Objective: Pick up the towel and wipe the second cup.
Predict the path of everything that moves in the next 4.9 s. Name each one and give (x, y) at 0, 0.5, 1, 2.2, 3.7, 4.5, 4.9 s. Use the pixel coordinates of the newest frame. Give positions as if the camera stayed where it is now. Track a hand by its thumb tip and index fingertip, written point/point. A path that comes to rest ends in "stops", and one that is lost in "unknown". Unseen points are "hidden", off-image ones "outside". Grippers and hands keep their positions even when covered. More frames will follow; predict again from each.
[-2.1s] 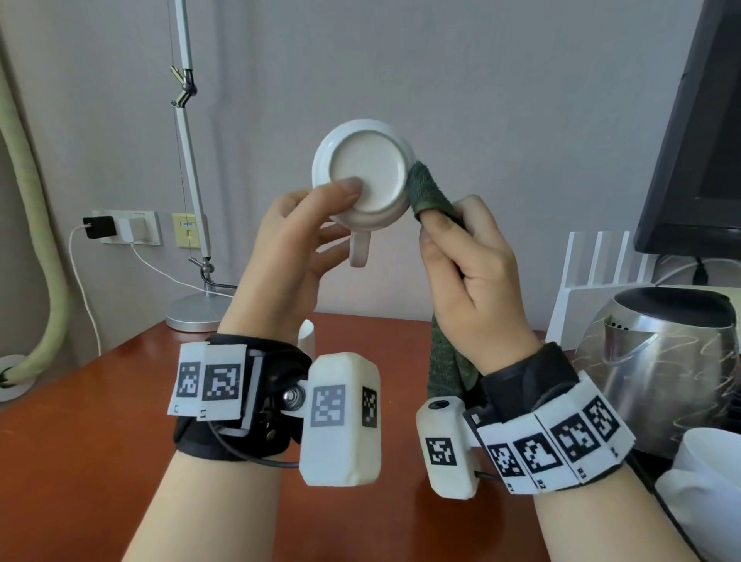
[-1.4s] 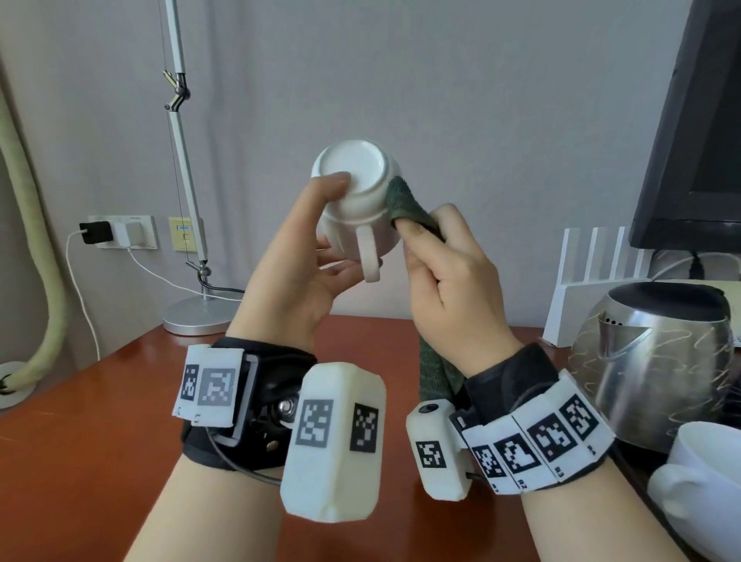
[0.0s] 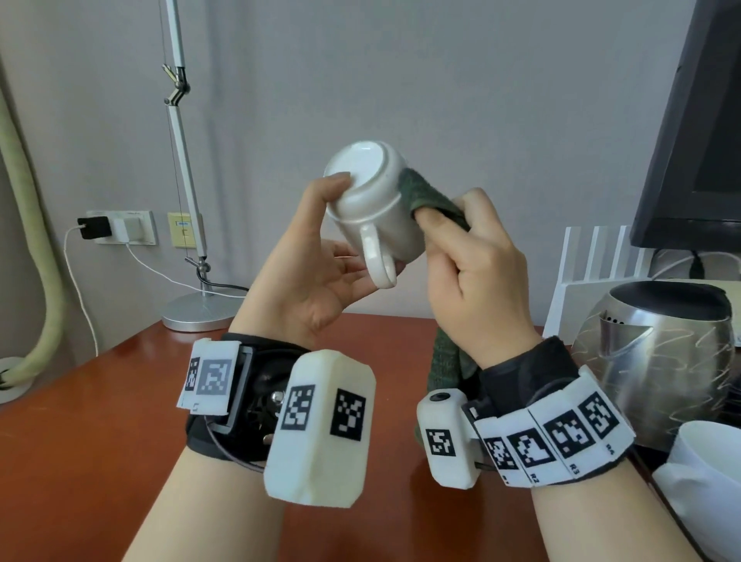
white ceramic mug: (375, 204) (370, 211) (369, 201) (427, 178) (362, 219) (383, 229) (404, 243)
dark green towel: (447, 353) (445, 363) (444, 367) (440, 358) (439, 353) (459, 345) (448, 349)
left hand: (352, 182)/(381, 228) (350, 187)/(381, 240) (349, 185)/(374, 230) (433, 240)/(354, 139) (384, 273)/(339, 177) (390, 280)/(362, 182) (403, 298)/(390, 198)
right hand: (441, 235)/(410, 214) (416, 243)/(379, 231) (413, 249)/(379, 249) (417, 230)/(412, 217) (424, 244)/(378, 226) (463, 243)/(412, 220) (452, 247)/(402, 222)

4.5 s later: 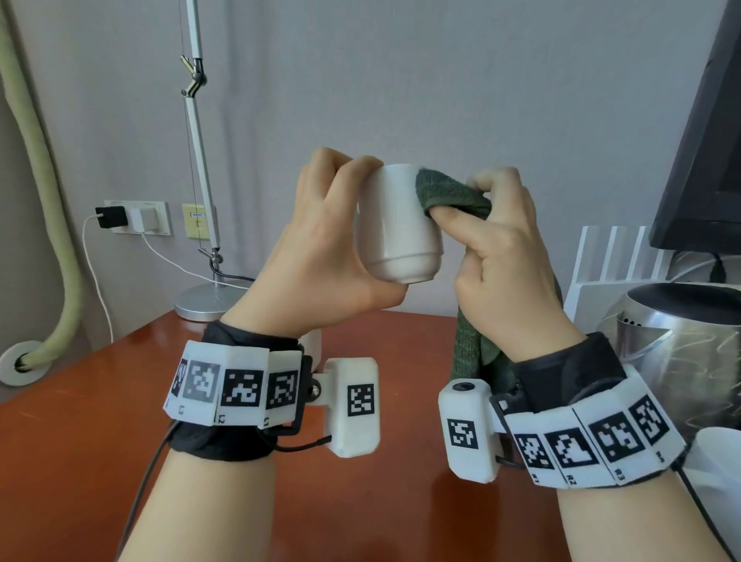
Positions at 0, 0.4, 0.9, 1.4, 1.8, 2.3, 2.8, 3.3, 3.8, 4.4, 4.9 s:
white ceramic mug: (398, 222) (419, 237) (415, 237) (397, 222) (419, 227) (373, 187) (408, 181) (381, 204) (396, 239) (397, 248) (385, 235)
dark green towel: (472, 342) (461, 345) (454, 351) (469, 358) (478, 351) (460, 337) (460, 346) (443, 307) (471, 335) (484, 336) (482, 346)
left hand: (404, 274)/(379, 175) (416, 292)/(406, 192) (419, 291)/(401, 188) (406, 271)/(377, 179) (422, 280)/(400, 177) (386, 252)/(328, 136) (416, 247)/(361, 133) (375, 269)/(353, 157) (390, 297)/(386, 185) (391, 302)/(394, 192) (393, 291)/(374, 186)
right hand: (479, 239)/(428, 214) (468, 242)/(417, 216) (466, 234)/(428, 199) (463, 247)/(428, 245) (484, 232)/(446, 196) (445, 215)/(452, 239) (397, 235)/(418, 194) (436, 247)/(464, 155) (442, 247)/(424, 188) (451, 260)/(426, 212) (443, 264)/(418, 229)

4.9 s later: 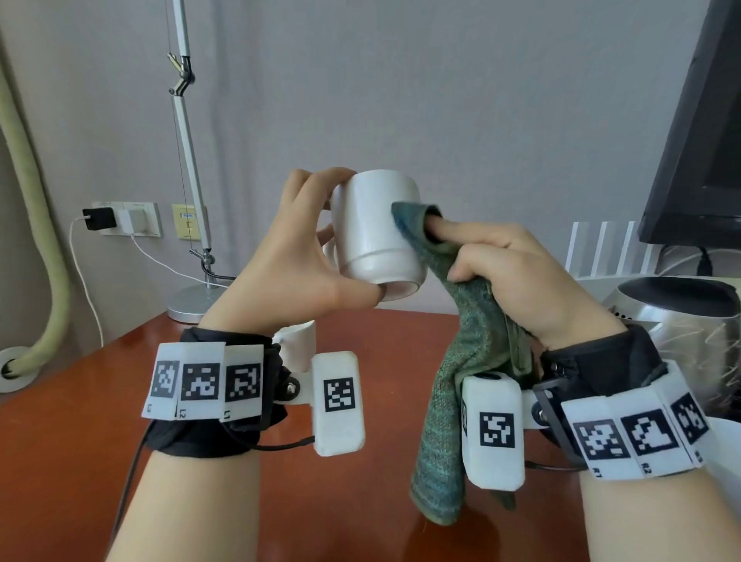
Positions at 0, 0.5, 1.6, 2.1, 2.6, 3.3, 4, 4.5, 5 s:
white ceramic mug: (379, 233) (378, 218) (362, 201) (362, 192) (396, 166) (356, 174) (357, 201) stops
dark green towel: (477, 343) (477, 340) (478, 339) (478, 322) (451, 329) (464, 332) (439, 375) (438, 316) (431, 335)
left hand: (388, 289)/(367, 185) (379, 275)/(350, 170) (350, 265)/(332, 172) (359, 258)/(321, 163) (409, 241)/(341, 136) (380, 231)/(308, 141) (386, 251)/(322, 163) (382, 253)/(321, 165) (374, 248)/(335, 158)
right hand: (437, 261)/(412, 226) (439, 265)/(409, 215) (459, 270)/(412, 220) (489, 206)/(470, 185) (418, 237)/(426, 183) (470, 195)/(451, 198) (419, 239)/(442, 259) (463, 197)/(484, 132) (417, 258)/(355, 204)

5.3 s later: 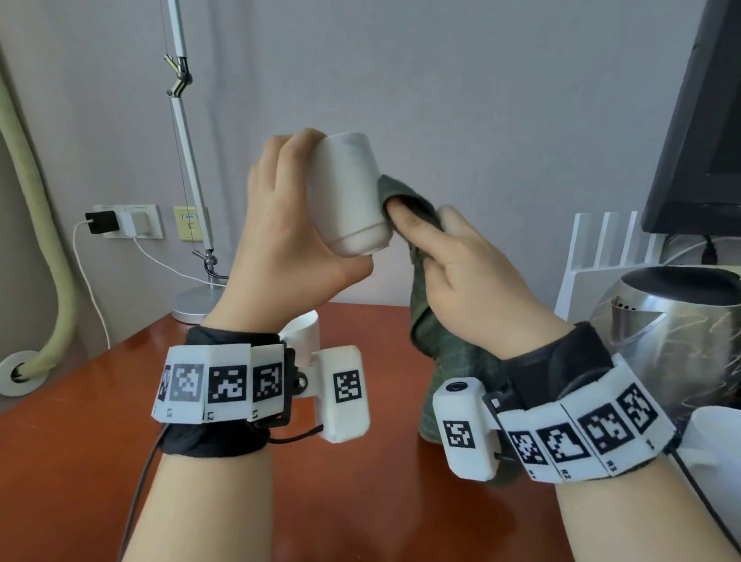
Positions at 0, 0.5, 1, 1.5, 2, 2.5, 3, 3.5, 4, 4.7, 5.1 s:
white ceramic mug: (348, 193) (354, 205) (360, 210) (393, 226) (375, 214) (391, 221) (359, 190) (391, 169) (397, 164) (358, 168) (355, 173)
dark green towel: (442, 342) (431, 350) (437, 351) (450, 344) (442, 350) (456, 348) (456, 327) (439, 333) (474, 319) (451, 346) (454, 348)
left hand: (364, 241)/(326, 156) (369, 254)/(335, 166) (367, 262)/(344, 168) (390, 276)/(380, 181) (383, 263)/(356, 171) (395, 272)/(377, 179) (384, 249)/(317, 128) (427, 228)/(339, 134) (411, 233)/(337, 128) (368, 238)/(310, 139) (363, 240)/(308, 141)
right hand: (430, 250)/(380, 193) (412, 258)/(360, 199) (415, 258)/(382, 187) (435, 243)/(391, 169) (422, 250)/(376, 191) (435, 235)/(417, 159) (470, 201)/(453, 155) (391, 220)/(409, 177) (419, 224)/(488, 107) (417, 247)/(373, 158) (416, 253)/(362, 197)

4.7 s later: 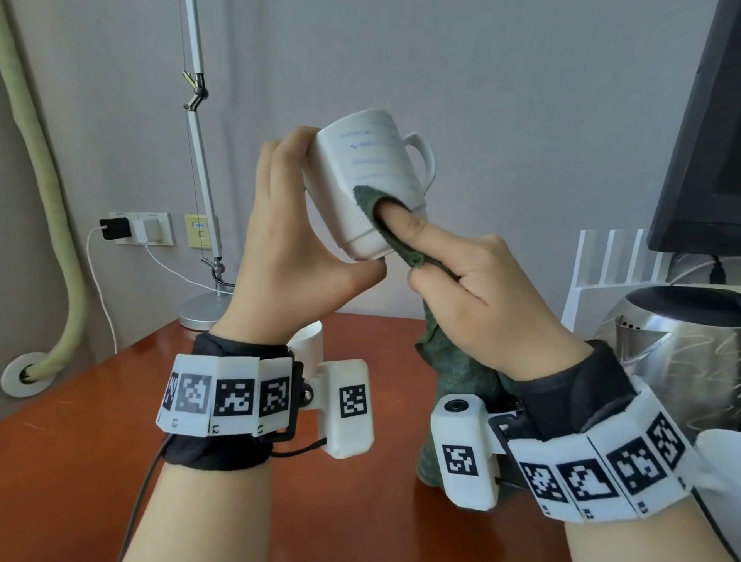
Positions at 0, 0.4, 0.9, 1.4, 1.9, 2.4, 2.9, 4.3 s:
white ceramic mug: (365, 184) (362, 189) (390, 209) (395, 219) (399, 233) (383, 211) (391, 219) (386, 207)
dark green towel: (452, 362) (454, 363) (468, 365) (469, 362) (469, 368) (466, 364) (466, 365) (458, 350)
left hand: (373, 253)/(320, 156) (368, 254)/(318, 158) (384, 264)/(357, 170) (384, 275)/(373, 172) (386, 288)/(387, 181) (383, 267)/(372, 158) (385, 279)/(378, 169) (386, 275)/(355, 148)
right hand: (420, 262)/(379, 178) (419, 268)/(368, 214) (441, 259)/(386, 197) (448, 257)/(404, 179) (440, 254)/(382, 200) (441, 253)/(415, 185) (443, 251)/(419, 180) (510, 210)/(484, 177)

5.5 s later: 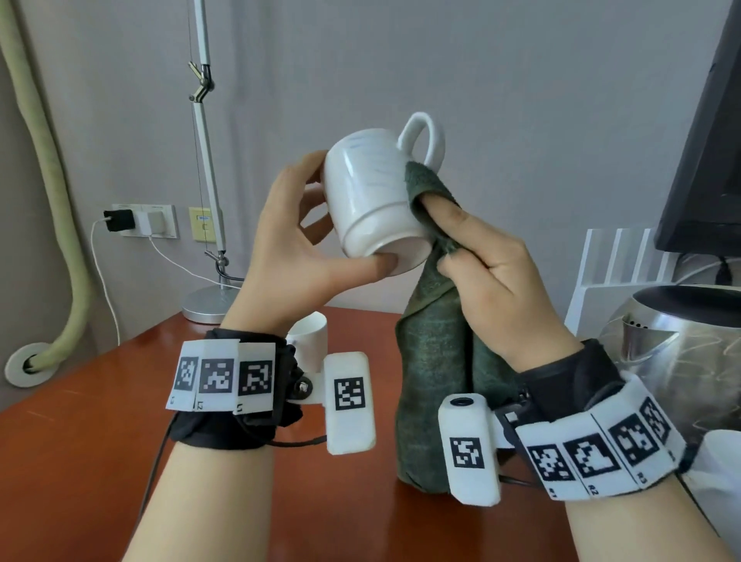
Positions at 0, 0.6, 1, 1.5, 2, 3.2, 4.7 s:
white ceramic mug: (380, 199) (387, 201) (371, 193) (371, 197) (378, 195) (409, 221) (432, 229)
dark green towel: (438, 345) (451, 345) (440, 362) (438, 372) (432, 378) (442, 370) (455, 363)
left hand: (392, 256)/(341, 158) (396, 260)/(351, 157) (391, 256)/(339, 153) (385, 257)/(338, 159) (393, 252)/(342, 155) (404, 274)/(382, 172) (424, 287)/(407, 177)
right hand: (446, 250)/(411, 188) (464, 250)/(434, 185) (447, 252)/(414, 181) (437, 257)/(390, 202) (431, 252)/(387, 191) (444, 245)/(394, 182) (463, 232)/(465, 155)

